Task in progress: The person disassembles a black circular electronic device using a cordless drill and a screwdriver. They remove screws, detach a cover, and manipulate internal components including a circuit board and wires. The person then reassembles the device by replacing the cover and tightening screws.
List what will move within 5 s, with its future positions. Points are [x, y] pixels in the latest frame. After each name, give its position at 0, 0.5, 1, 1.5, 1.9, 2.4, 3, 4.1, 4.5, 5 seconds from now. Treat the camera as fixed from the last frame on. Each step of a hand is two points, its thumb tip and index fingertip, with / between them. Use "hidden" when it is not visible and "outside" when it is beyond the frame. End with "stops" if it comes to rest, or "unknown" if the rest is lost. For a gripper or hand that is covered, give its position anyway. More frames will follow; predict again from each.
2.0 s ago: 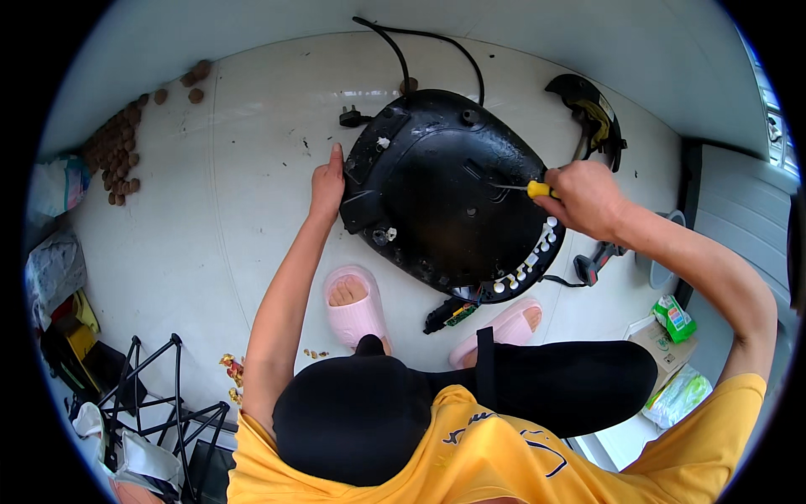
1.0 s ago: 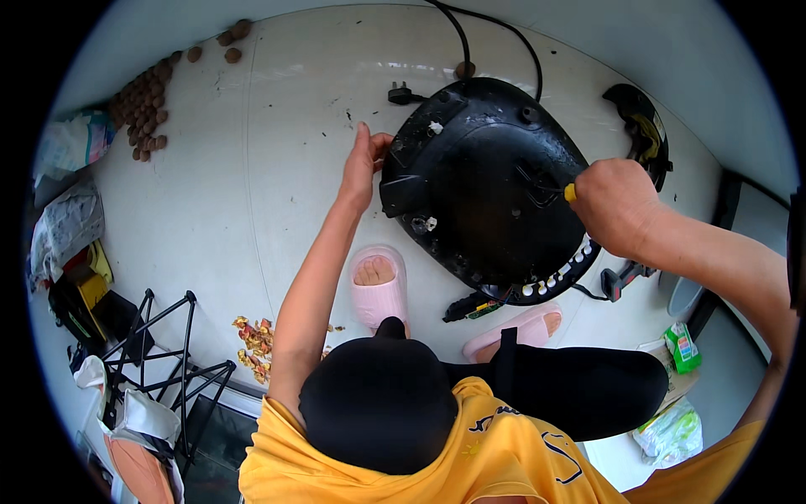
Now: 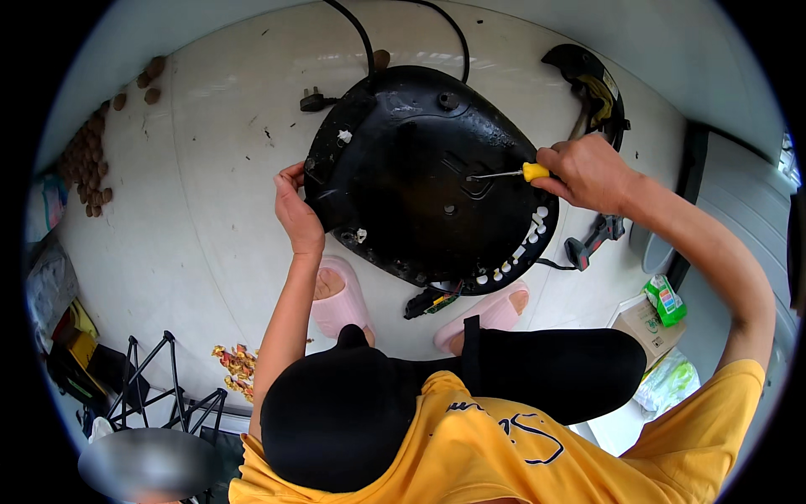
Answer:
yellow and green screwdriver: [531, 171] [532, 187] [531, 173] [530, 160] [505, 187] [521, 163] [513, 157] [543, 196] [547, 197] [554, 193]
left hand: [277, 173]/[307, 163] [279, 172]/[306, 162] [285, 174]/[309, 166] [290, 175]/[311, 170] [287, 175]/[305, 172] [287, 165]/[308, 163] [293, 161]/[310, 155] [290, 163]/[308, 159] [290, 160]/[303, 164] [296, 156]/[307, 154]
right hand: [541, 179]/[555, 166] [566, 204]/[561, 192] [534, 217]/[527, 214] [542, 169]/[549, 146] [521, 195]/[529, 178] [527, 183]/[541, 152] [527, 169]/[539, 144] [544, 214]/[563, 212] [546, 210]/[568, 212] [556, 206]/[580, 205]

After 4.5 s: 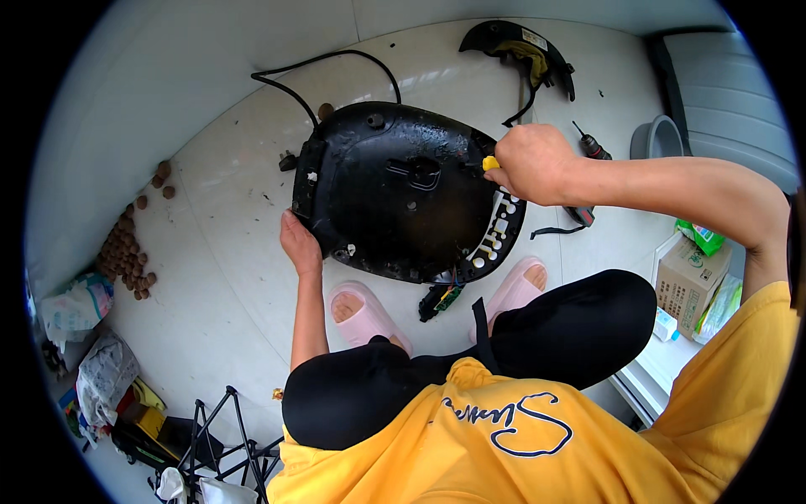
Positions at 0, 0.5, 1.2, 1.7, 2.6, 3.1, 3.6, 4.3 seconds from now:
black rice cooker with hinged lid: [405, 193] [408, 190] [409, 190] [405, 192] [382, 192] [405, 202] stops
yellow and green screwdriver: [490, 164] [489, 157] [484, 286] [461, 273] [455, 298] [450, 303] [444, 312] [443, 313]
left hand: [287, 211]/[301, 211] [290, 206]/[302, 203] [288, 208]/[300, 196] [280, 213]/[303, 196] [320, 93]/[313, 87] [363, 105]/[345, 120] [358, 106]/[346, 124] [358, 108]/[347, 126]
right hand: [491, 175]/[518, 169] [495, 167]/[521, 157] [483, 299]/[502, 297] [458, 271]/[476, 300] [448, 306]/[466, 314] [443, 312]/[459, 321] [436, 316]/[451, 328] [435, 320]/[446, 327]

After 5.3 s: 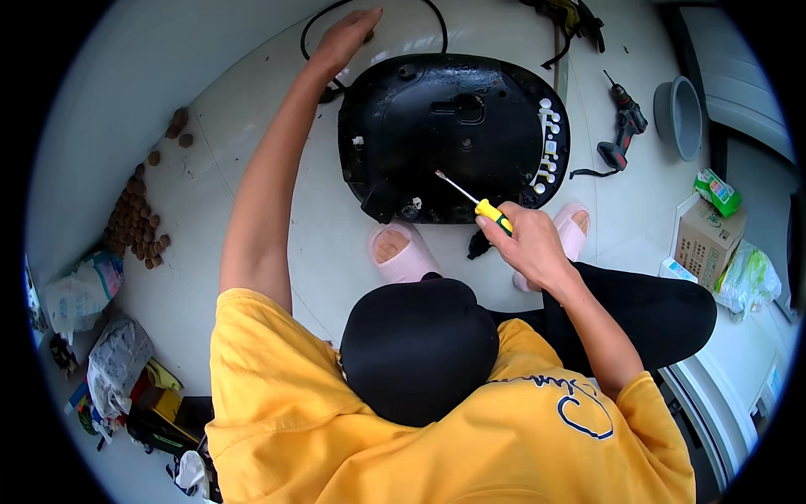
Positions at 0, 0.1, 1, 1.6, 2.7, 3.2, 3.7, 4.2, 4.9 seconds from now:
black rice cooker with hinged lid: [453, 139] [453, 139] [453, 139] [453, 139] [489, 142] [535, 134] [506, 139] [520, 114] [494, 103]
yellow and green screwdriver: [485, 208] [479, 203] [508, 87] [593, 105] [575, 142] [585, 130] [576, 131] [583, 130] [593, 132]
green circuit board on black holder: [480, 243] [480, 243] [480, 243] [480, 243] [480, 243] [480, 243] [480, 243] [480, 243] [511, 182]
left hand: [368, 12]/[372, 20] [350, 21]/[360, 23] [333, 170]/[322, 162] [327, 188]/[347, 192] [530, 166]/[536, 141] [559, 124]/[540, 123] [549, 158]/[538, 167] [541, 81]/[527, 97] [515, 31]/[509, 40]
right hand: [486, 218]/[503, 227] [482, 213]/[500, 221] [515, 94]/[535, 100] [591, 116]/[601, 121] [549, 159]/[555, 161] [566, 138]/[560, 147] [561, 142]/[561, 148] [569, 145]/[580, 137] [540, 147]/[535, 146]

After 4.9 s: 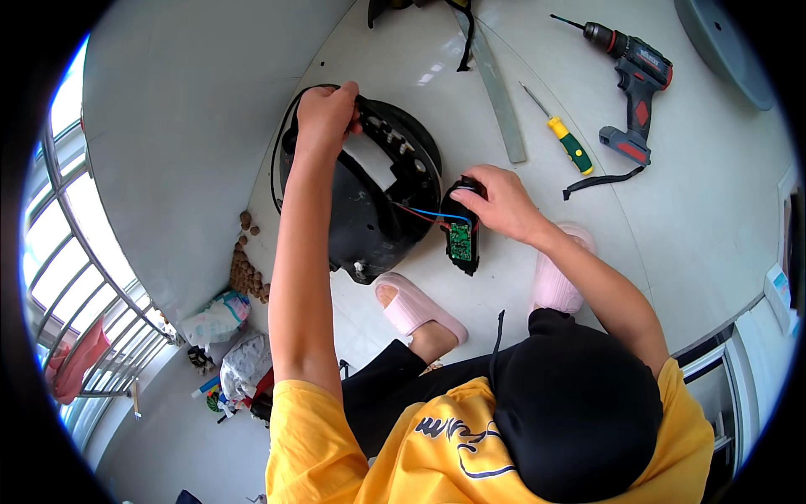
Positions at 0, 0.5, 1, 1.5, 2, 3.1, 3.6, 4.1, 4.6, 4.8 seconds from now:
black rice cooker with hinged lid: [360, 189] [361, 188] [361, 193] [361, 206] [369, 189] [382, 183] [373, 191] [380, 188] stops
yellow and green screwdriver: [558, 127] [558, 127] [550, 125] [562, 143] [487, 213] [471, 198] [463, 212] [494, 195] [532, 176] [549, 166]
green circuit board on black holder: [462, 232] [443, 239] [453, 237] [425, 275] [466, 246] stops
left hand: [355, 88]/[353, 105] [334, 89]/[332, 108] [364, 103]/[359, 127] [299, 141]/[295, 174] [404, 71]/[398, 101] [299, 221]/[323, 208] [298, 226]/[320, 211] [302, 222]/[324, 205] [295, 247]/[314, 230] [297, 245]/[306, 235]
right hand: [456, 196]/[465, 189] [443, 246]/[461, 231] [546, 144]/[559, 119] [567, 148]/[550, 140] [507, 223]/[505, 206] [477, 209]/[502, 196] [460, 226]/[494, 227] [482, 208]/[517, 201] [523, 185]/[555, 187] [546, 167]/[567, 187]

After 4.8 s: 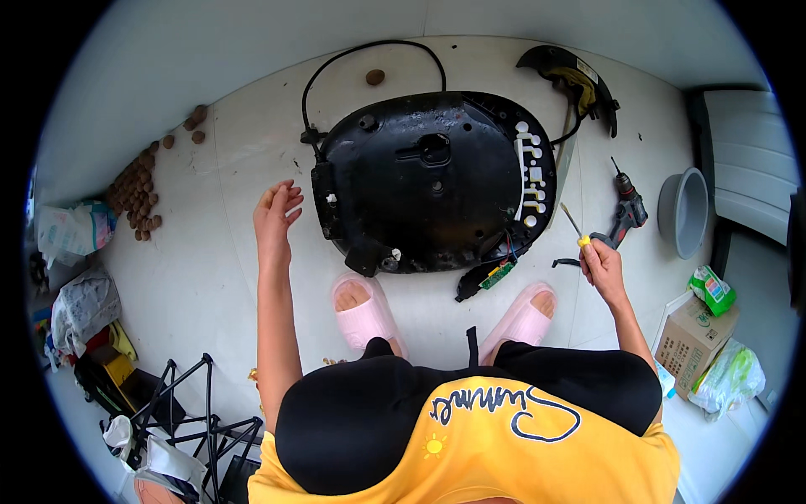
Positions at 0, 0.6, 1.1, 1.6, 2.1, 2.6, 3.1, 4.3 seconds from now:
yellow and green screwdriver: [584, 241] [518, 164] [461, 184] [457, 152] [445, 134] [466, 158] [453, 93] [431, 47]
left hand: [284, 185]/[293, 180] [399, 133]/[405, 127] [305, 181]/[318, 177] [318, 209]/[329, 200] [325, 206]/[337, 207] [324, 205]/[337, 210] [320, 206]/[339, 207] [298, 213]/[335, 198]
right hand: [588, 241]/[586, 258] [524, 173]/[539, 177] [466, 190]/[486, 188] [459, 171]/[472, 152] [476, 148]/[472, 136] [487, 175]/[491, 154] [476, 83]/[451, 81] [450, 33]/[441, 31]

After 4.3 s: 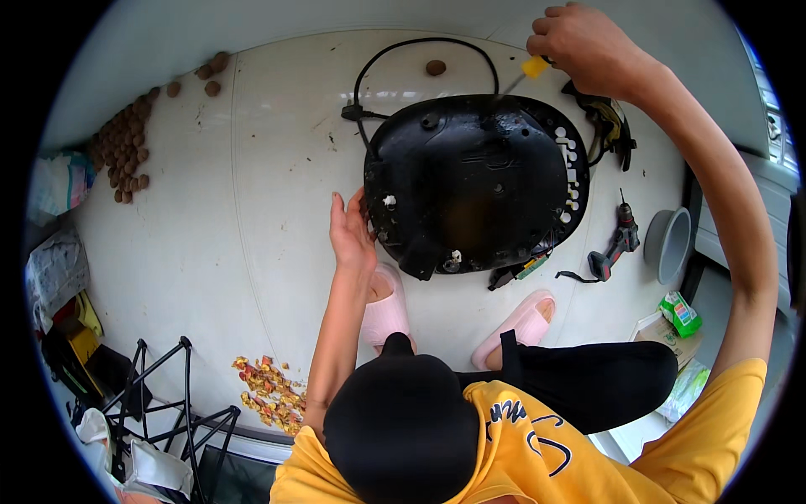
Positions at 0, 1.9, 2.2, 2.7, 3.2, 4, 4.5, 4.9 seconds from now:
black rice cooker with hinged lid: [474, 185] [476, 201] [475, 199] [482, 197] [482, 197] [482, 197] [482, 197] [475, 202]
yellow and green screwdriver: [534, 67] [499, 180] [502, 175] [628, 244] [601, 271] [566, 300] stops
claw hammer: [609, 162] [609, 162] [609, 162] [609, 162] [609, 162] [650, 226] [674, 273] [709, 350]
left hand: [336, 193]/[371, 182] [384, 207]/[395, 204] [385, 209]/[390, 204] [289, 211]/[308, 199] [424, 169]/[415, 145] [446, 320]/[437, 302] [347, 217]/[348, 216] [366, 210]/[382, 202]
right hand: [557, 62]/[548, 56] [502, 194]/[524, 190] [507, 190]/[526, 182] [621, 253]/[613, 259] [562, 266]/[568, 261] [621, 237]/[628, 235] [619, 274]/[618, 254] [643, 294]/[636, 284]

